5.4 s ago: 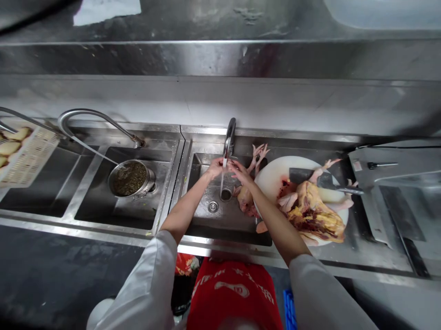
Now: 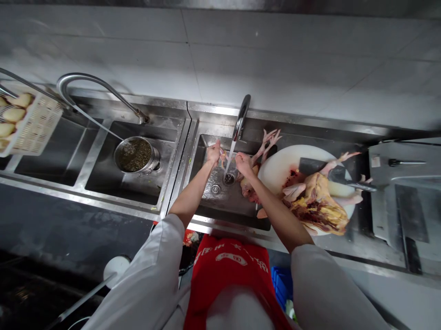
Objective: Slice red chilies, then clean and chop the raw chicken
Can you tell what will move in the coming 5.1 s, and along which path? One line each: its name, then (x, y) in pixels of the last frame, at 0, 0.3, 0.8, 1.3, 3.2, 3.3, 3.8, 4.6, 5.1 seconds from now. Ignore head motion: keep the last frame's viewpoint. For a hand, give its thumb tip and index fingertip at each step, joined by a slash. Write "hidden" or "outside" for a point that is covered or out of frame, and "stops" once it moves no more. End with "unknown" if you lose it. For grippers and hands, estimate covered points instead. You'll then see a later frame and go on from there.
small piece of chicken innards: (224, 155) (226, 153) (224, 161) (227, 149) (224, 185) (220, 187) (207, 199) (204, 203) (311, 199)
whole raw chicken, split open: (318, 202) (318, 202) (318, 202) (318, 202) hidden (310, 198) (270, 183) (234, 174) (234, 174)
left hand: (220, 137)/(223, 150) (226, 134)/(225, 148) (221, 136)/(221, 147) (227, 133)/(225, 145) (229, 173)/(222, 177) (228, 177)/(220, 180) (207, 189)/(201, 190) (207, 204)/(201, 200) (316, 203)/(300, 195)
right hand: (235, 155)/(235, 160) (227, 147)/(226, 151) (228, 152)/(227, 158) (224, 149)/(224, 151) unknown

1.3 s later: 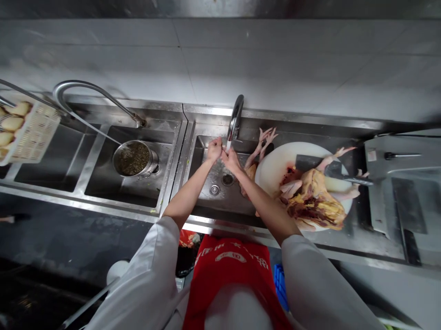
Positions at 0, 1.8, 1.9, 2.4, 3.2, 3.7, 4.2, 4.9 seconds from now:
small piece of chicken innards: (223, 149) (222, 186) (218, 188) (206, 200) (202, 204) (307, 196) (287, 199) (286, 201)
whole raw chicken, split open: (314, 198) hidden (308, 195) (267, 181) (232, 174) stops
steel-handled cleaver: (322, 167) (322, 167) (322, 167) (322, 167) (322, 167) (320, 164) (322, 167) (274, 176)
left hand: (222, 134)/(221, 146) (227, 174)/(220, 177) (226, 178)/(218, 181) (205, 190)/(199, 192) (206, 205)/(199, 201) (312, 199)/(296, 193) (284, 201)/(281, 201) (291, 208)/(289, 205)

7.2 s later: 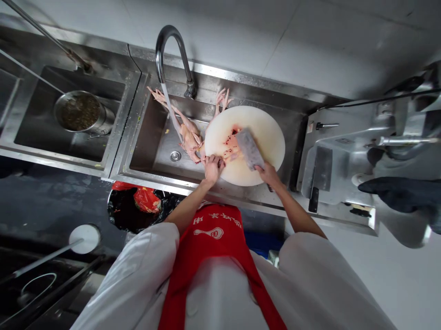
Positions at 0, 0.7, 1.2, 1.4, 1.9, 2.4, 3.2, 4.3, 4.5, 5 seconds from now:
steel-handled cleaver: (251, 150) (250, 168) (262, 156) (269, 150) (264, 161) (246, 142) (245, 141) (244, 142) (238, 145) (259, 150)
left hand: (223, 162)/(222, 161) (224, 163)/(222, 160) (222, 163)/(221, 160) (223, 164)/(221, 158) (230, 165)/(233, 159) (227, 160)/(226, 159) stops
right hand: (256, 167)/(258, 164) (259, 185)/(261, 184) unknown

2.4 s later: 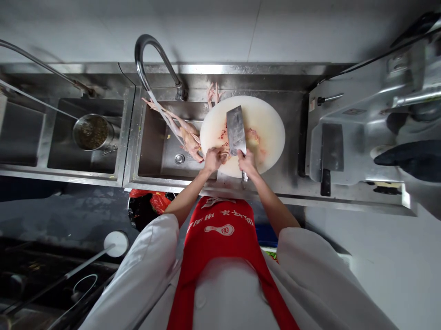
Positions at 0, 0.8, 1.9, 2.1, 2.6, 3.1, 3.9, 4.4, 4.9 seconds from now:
small piece of chicken innards: (225, 153) (225, 158) (227, 159) (226, 157) (229, 156) (226, 157) (188, 145) (175, 157) (155, 184)
steel-handled cleaver: (237, 132) (238, 133) (238, 133) (233, 137) (255, 139) (270, 133) (239, 138) (230, 147) (280, 142)
left hand: (224, 155)/(223, 153) (224, 156)/(223, 155) (225, 157)/(225, 157) (225, 157)/(225, 156) (226, 157)/(225, 155) (228, 160)/(225, 160) (190, 146)/(185, 142) (174, 157)/(172, 155) (153, 181)/(152, 180)
right hand: (237, 149)/(237, 151) (240, 152)/(242, 152) (242, 150)/(244, 150) (241, 154)/(244, 154) (257, 157)/(259, 157) (268, 156)/(271, 154) (258, 154)/(256, 150) (248, 159)/(245, 155) (278, 149)/(275, 158)

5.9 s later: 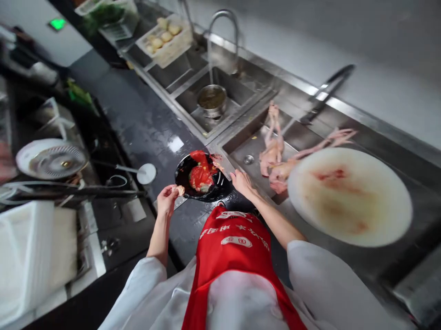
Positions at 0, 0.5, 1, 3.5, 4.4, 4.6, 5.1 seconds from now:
small piece of chicken innards: (180, 191) (158, 188) (236, 150) (296, 110) (302, 108) (302, 110) (302, 116)
steel-handled cleaver: (223, 167) (171, 166) (337, 192) (398, 111) stops
left hand: (179, 189)/(176, 187) (158, 186)/(158, 183) (238, 152)/(239, 144) (297, 110)/(295, 114) (297, 111)/(299, 110) (296, 110)/(296, 111) (303, 116)/(309, 110)
right hand: (232, 174)/(235, 176) (209, 174)/(212, 173) (329, 212)/(339, 213) (297, 113)/(295, 117) (314, 105)/(307, 110) (317, 105)/(310, 109) (305, 110)/(304, 115)

